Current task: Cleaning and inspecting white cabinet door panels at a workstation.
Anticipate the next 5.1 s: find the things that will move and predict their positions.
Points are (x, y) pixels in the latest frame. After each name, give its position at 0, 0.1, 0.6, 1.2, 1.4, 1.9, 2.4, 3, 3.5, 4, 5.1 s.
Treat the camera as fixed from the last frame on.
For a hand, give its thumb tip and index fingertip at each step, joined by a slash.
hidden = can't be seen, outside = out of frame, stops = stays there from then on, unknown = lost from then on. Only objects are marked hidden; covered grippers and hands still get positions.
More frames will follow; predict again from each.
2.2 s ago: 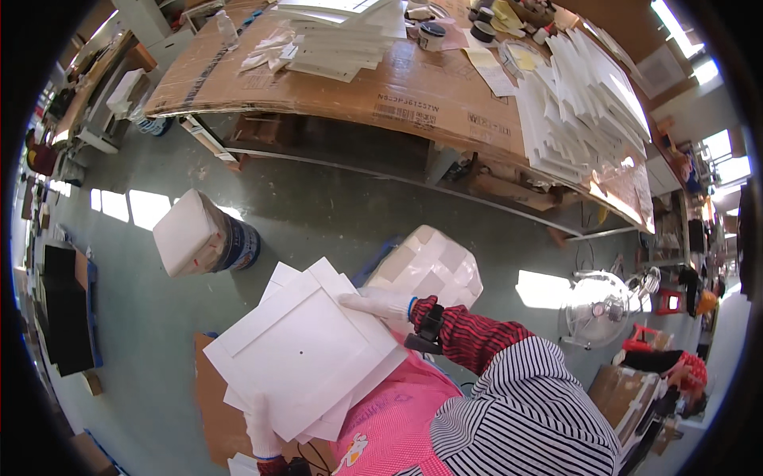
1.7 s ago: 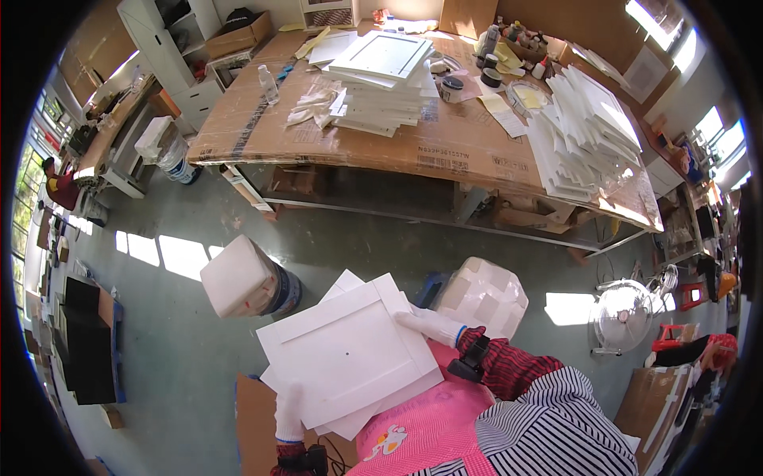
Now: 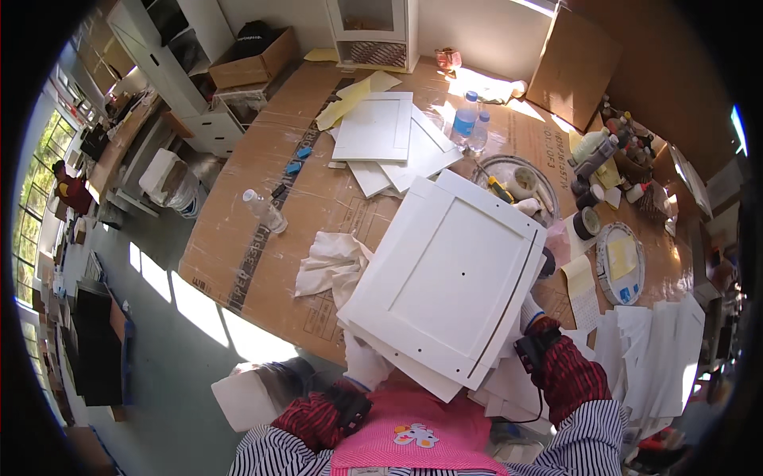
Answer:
small stack of white door panels: (515, 390) (515, 390) (515, 390) (515, 390) (515, 390) (517, 372) (484, 359) (409, 309) (411, 264) stops
tall stack of white door panels: (447, 280) (449, 281) (401, 269) (314, 216) (314, 206) stops
single white door panel: hidden hidden hidden (540, 331) (540, 331) (537, 367) (524, 357) (412, 295) (469, 321) (539, 384) (544, 387)
small dark sanding piece: hidden hidden hidden hidden hidden hidden hidden (513, 392) (455, 369) (527, 435) hidden
left hand: (348, 327)/(383, 315) (345, 325)/(381, 313) (310, 317)/(339, 313) (259, 274)/(278, 273) (251, 273)/(273, 269) (463, 347)/(455, 336) (463, 342)/(442, 331) (350, 306)/(336, 312) (388, 326)/(397, 329) (476, 387)/(471, 382) (484, 354)/(497, 346)
right hand: (509, 279)/(494, 281) (508, 284)/(492, 288) (473, 282)/(453, 288) (391, 229)/(374, 234) (401, 233)/(392, 237) (575, 392)/(573, 400) (532, 381)/(528, 380) (506, 382)/(495, 382) (482, 341)/(463, 338) (529, 427)/(527, 423) (536, 398)/(548, 385)

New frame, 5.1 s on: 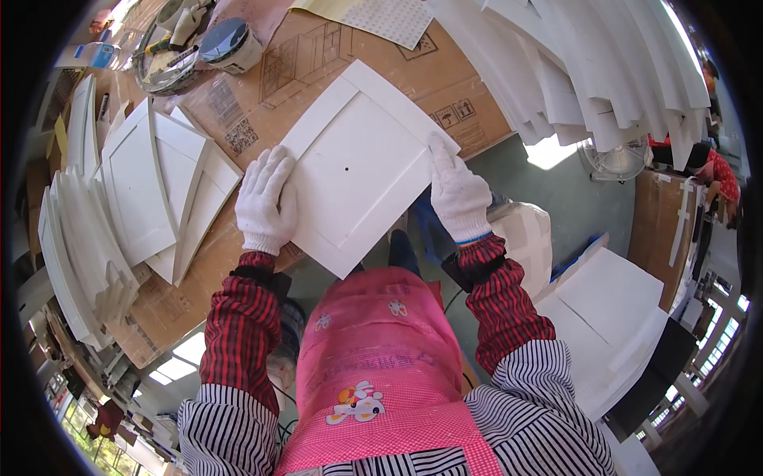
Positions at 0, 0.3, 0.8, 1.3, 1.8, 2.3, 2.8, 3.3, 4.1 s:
single white door panel: (349, 169) (348, 170) (343, 170) (339, 170) (333, 173) (332, 173) (350, 163) (338, 156) (333, 159)
right hand: (436, 164)/(437, 135) (438, 162)/(434, 138) (397, 228)/(378, 202) (418, 197)/(408, 168) (357, 267)/(340, 240) (383, 238)/(373, 213) (475, 142)/(474, 128) (445, 155)/(448, 138) (448, 157)/(449, 139)

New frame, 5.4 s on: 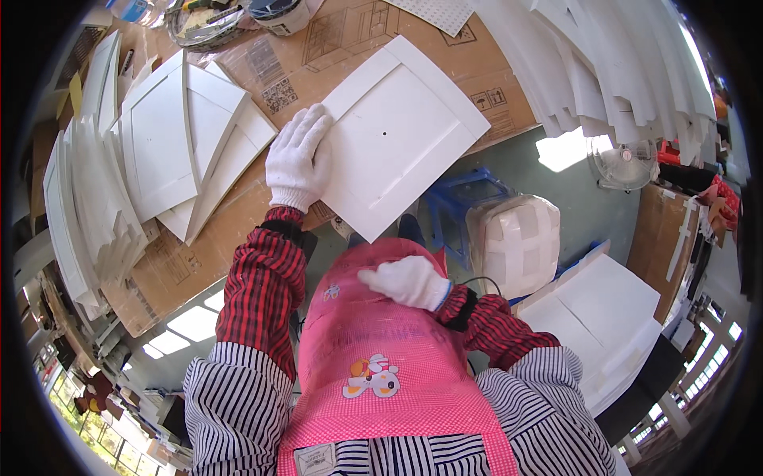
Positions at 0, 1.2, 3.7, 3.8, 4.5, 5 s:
left hand: (322, 139)/(327, 116) (364, 162)/(353, 121) unknown
right hand: (379, 284)/(371, 276) (451, 181)/(448, 161) (472, 167)/(473, 158) (453, 184)/(454, 176) (483, 152)/(486, 143) (485, 152)/(485, 144)

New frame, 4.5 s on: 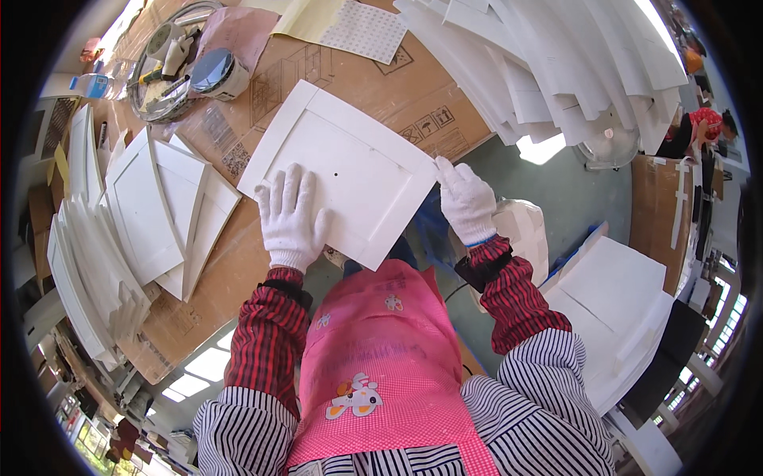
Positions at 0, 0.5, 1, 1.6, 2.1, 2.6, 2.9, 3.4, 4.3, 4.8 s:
single white door panel: (336, 174) (336, 173) (337, 172) (338, 171) (382, 152) hidden hidden hidden (336, 161) (340, 163)
right hand: (441, 174)/(442, 164) (442, 174)/(441, 166) (441, 174)/(441, 162) (440, 184)/(443, 174) (457, 277)/(463, 280) (439, 322)/(441, 320) (437, 320)/(442, 322) (427, 342)/(431, 344) (434, 175)/(435, 164) (373, 225)/(360, 208)

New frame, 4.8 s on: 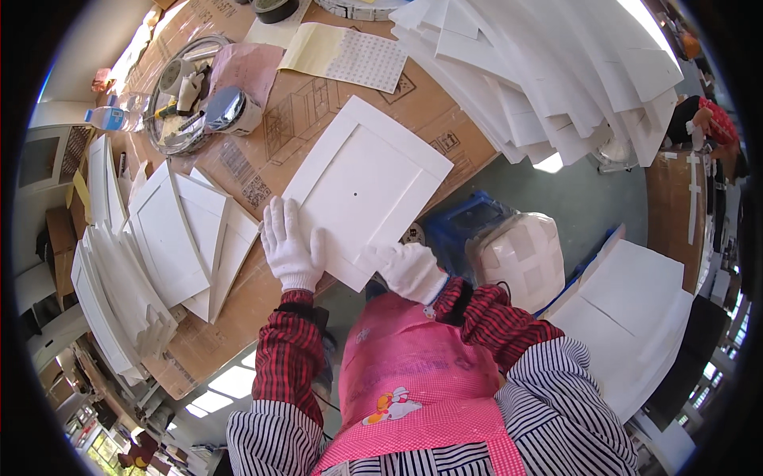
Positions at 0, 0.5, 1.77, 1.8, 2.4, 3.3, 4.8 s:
single white door panel: (355, 190) (359, 192) (356, 191) (358, 189) (364, 188) (361, 190) (334, 163)
right hand: (388, 248)/(376, 232) (445, 171)/(442, 156) (394, 242)/(382, 227) (408, 221)/(398, 204) (427, 192)/(420, 172) (417, 211)/(407, 186) (430, 150)/(429, 137)

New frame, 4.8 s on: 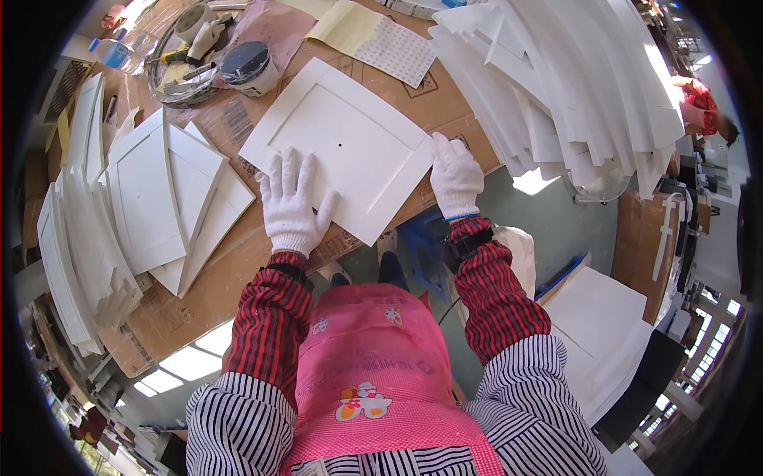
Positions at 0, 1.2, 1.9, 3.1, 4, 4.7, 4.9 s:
right hand: (435, 150)/(436, 138) (416, 186)/(409, 167) (438, 161)/(434, 149) (409, 182)/(404, 171) (385, 228)/(373, 206) (380, 243)/(369, 225) (382, 240)/(371, 222)

